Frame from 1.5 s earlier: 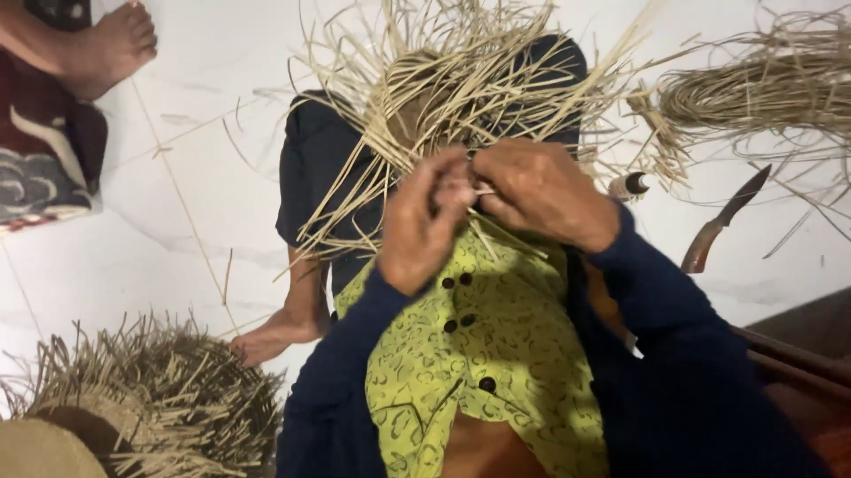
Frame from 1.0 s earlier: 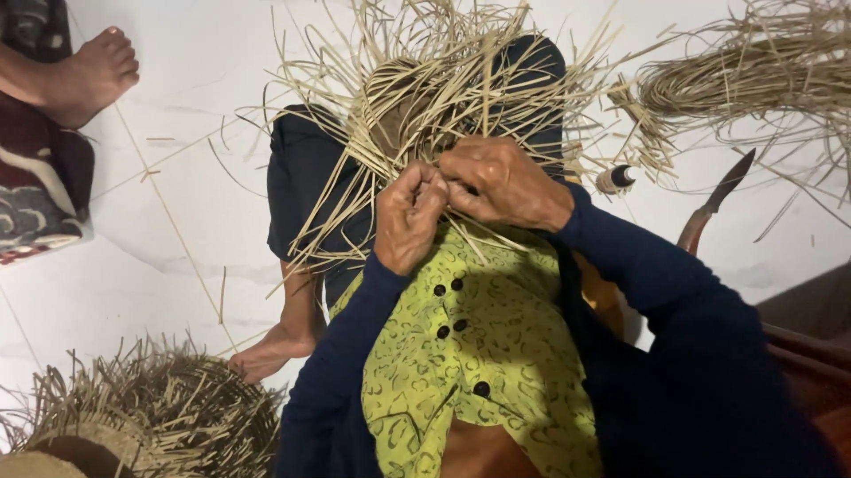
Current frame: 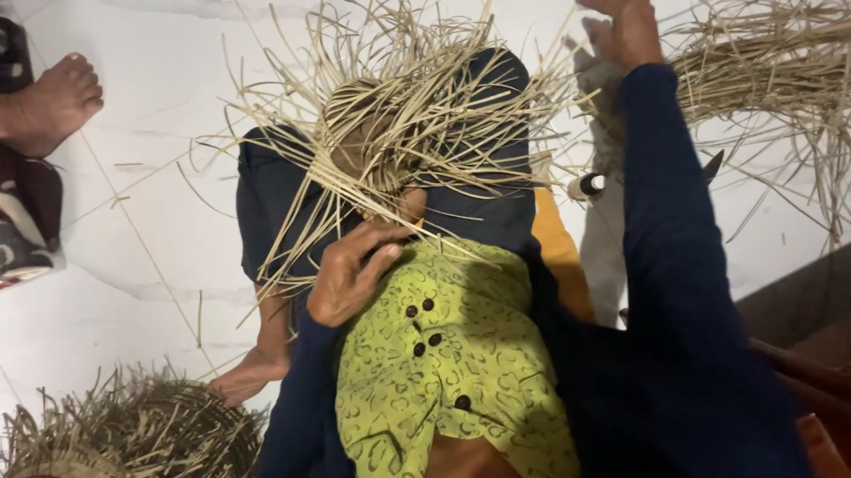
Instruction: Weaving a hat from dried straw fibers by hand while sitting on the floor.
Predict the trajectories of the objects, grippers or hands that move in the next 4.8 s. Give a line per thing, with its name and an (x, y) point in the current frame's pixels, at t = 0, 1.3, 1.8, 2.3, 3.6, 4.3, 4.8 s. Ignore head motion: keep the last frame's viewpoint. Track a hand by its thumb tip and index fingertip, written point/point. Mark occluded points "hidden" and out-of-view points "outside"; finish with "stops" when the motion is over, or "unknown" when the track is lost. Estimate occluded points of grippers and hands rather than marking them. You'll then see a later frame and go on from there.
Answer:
long straw strand: hidden (577, 14) (534, 33) (442, 73) (295, 171) (315, 183) (310, 187)
left hand: (399, 250)/(407, 235) (371, 261)/(379, 245) (419, 219)/(423, 185) (390, 168)/(408, 167) (275, 214)/(281, 223) (300, 202)/(299, 204) (291, 222)/(288, 224)
right hand: (591, 30)/(583, 9) (596, 12)/(596, 15) unknown

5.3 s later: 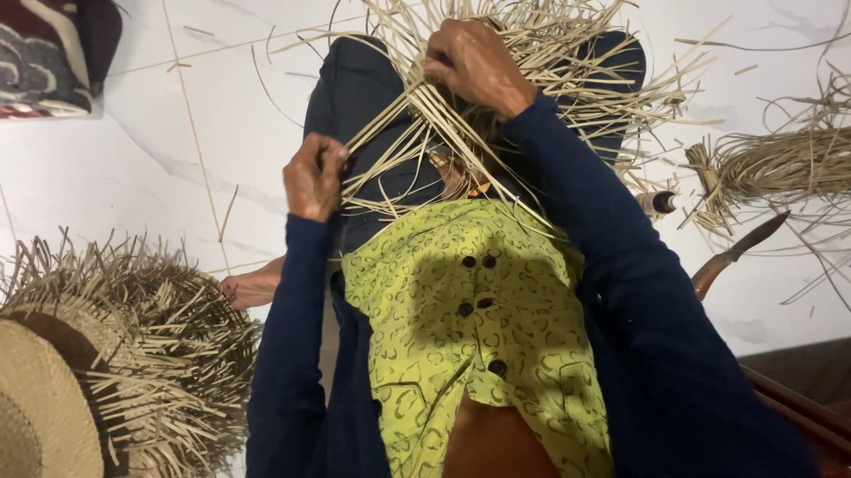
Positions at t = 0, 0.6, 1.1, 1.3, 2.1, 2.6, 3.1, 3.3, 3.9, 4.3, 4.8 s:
left hand: (341, 151)/(339, 156) (292, 161)/(285, 150) (405, 97)/(405, 104) (404, 97)/(401, 97) (403, 94)/(402, 96) (408, 90)/(408, 89) (410, 85)/(403, 93) (405, 86)/(401, 92) (411, 86)/(406, 106) (413, 88)/(405, 105) (415, 84)/(391, 80)
right hand: (428, 64)/(437, 66) (424, 66)/(438, 67) (435, 53)/(441, 50) (447, 111)/(450, 117) (406, 79)/(421, 81) (424, 82)/(423, 89) (396, 49)/(407, 55) (417, 69)/(421, 65) (429, 95)/(430, 93) (486, 153)/(485, 157) (524, 149)/(537, 153)

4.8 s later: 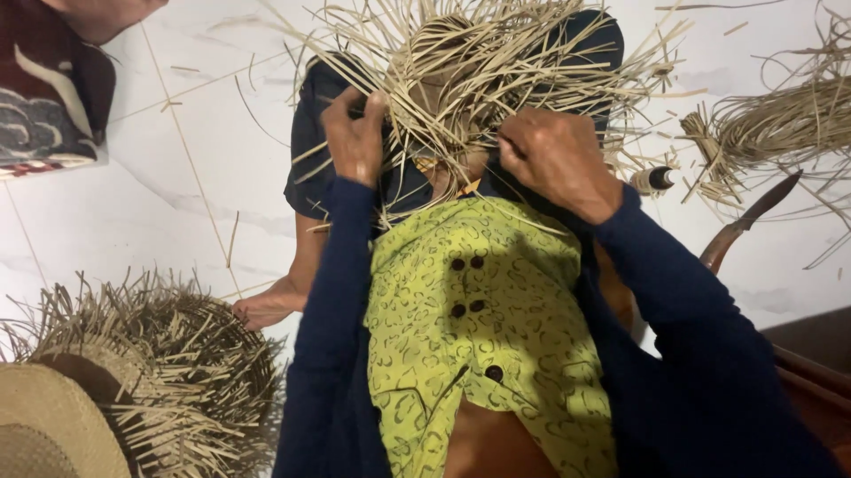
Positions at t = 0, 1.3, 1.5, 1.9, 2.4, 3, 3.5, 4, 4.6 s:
left hand: (383, 99)/(361, 97) (361, 101)/(358, 104) (374, 91)/(360, 98) (403, 85)/(390, 111) (395, 88)/(389, 100) (398, 88)/(390, 101) (396, 91)/(392, 97) (398, 86)/(392, 90) (405, 90)/(392, 89)
right hand: (500, 146)/(515, 149) (615, 10)/outside (476, 49)/(477, 71) (425, 155)/(419, 140) (422, 98)/(413, 88) (436, 88)/(429, 80) (427, 97)/(431, 90) (447, 103)/(453, 94) outside

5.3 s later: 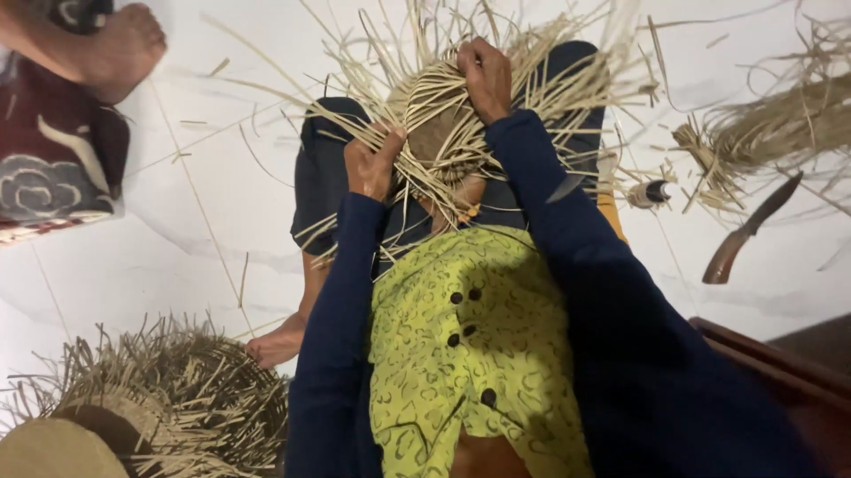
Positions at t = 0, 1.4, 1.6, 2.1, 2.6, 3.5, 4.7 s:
left hand: (400, 134)/(397, 136) (396, 137)/(396, 140) (416, 140)/(390, 150) (405, 136)/(394, 143) (387, 165)/(385, 161) (384, 160)/(383, 165) (379, 159)/(381, 153)
right hand: (463, 52)/(461, 62) (403, 127)/(415, 131) (401, 159)/(397, 157) (366, 214)/(369, 219) (367, 236)/(365, 238) (379, 164)/(391, 146) (377, 137)/(362, 109)

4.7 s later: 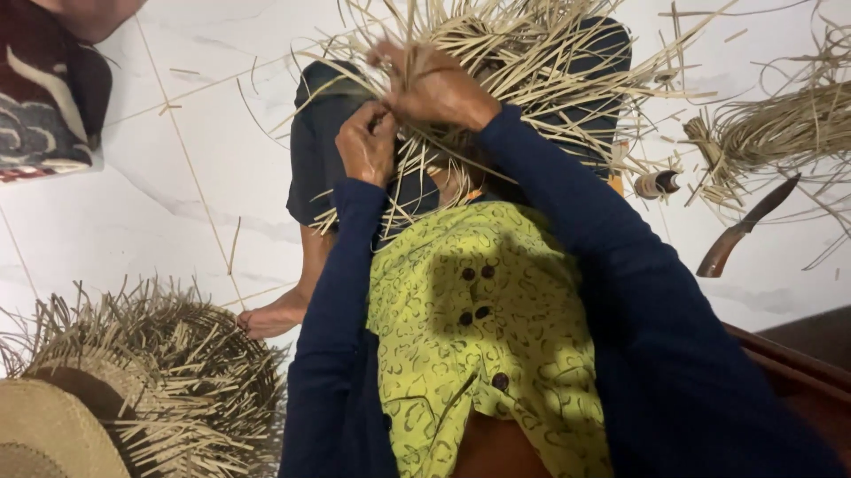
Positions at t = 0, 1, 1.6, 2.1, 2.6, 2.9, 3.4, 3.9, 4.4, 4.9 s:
partly woven straw hat: (455, 77) (462, 70) (460, 68) (460, 67) (462, 66) (463, 61) (461, 66) stops
left hand: (387, 119)/(389, 113) (399, 119)/(399, 124) (403, 117)/(396, 122) (400, 115)/(392, 124) (396, 115)/(400, 114) (405, 107)/(398, 114) (406, 106)/(403, 107) (408, 100)/(404, 100) (408, 106)/(402, 108) (404, 104)/(400, 120)
right hand: (387, 95)/(373, 63) (407, 97)/(410, 80) (386, 115)/(406, 100) (402, 89)/(402, 97) (411, 110)/(407, 112) (395, 82)/(403, 90) (410, 89)/(417, 93) (413, 96)/(414, 85) (401, 52)/(399, 55) (419, 112)/(421, 115)

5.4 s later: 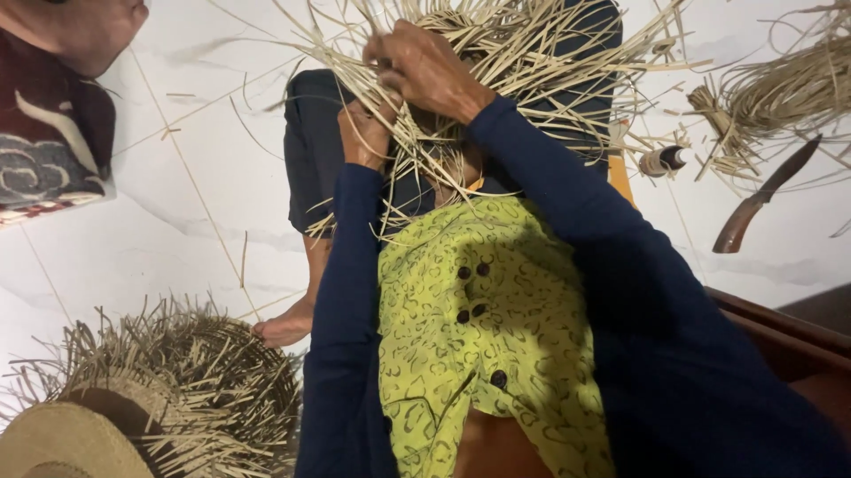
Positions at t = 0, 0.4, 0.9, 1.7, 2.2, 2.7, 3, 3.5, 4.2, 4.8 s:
left hand: (396, 99)/(391, 102) (398, 101)/(393, 90) (395, 94)/(392, 105) (397, 81)/(381, 112) (397, 86)/(387, 112) (392, 86)/(382, 104) (394, 89)/(389, 85) (387, 93)/(379, 115) (387, 102)/(373, 111) (377, 125)/(372, 123)
right hand: (385, 73)/(382, 69) (403, 87)/(400, 78) (428, 124)/(428, 127) (426, 120)/(422, 113) (418, 82)/(422, 73) unknown

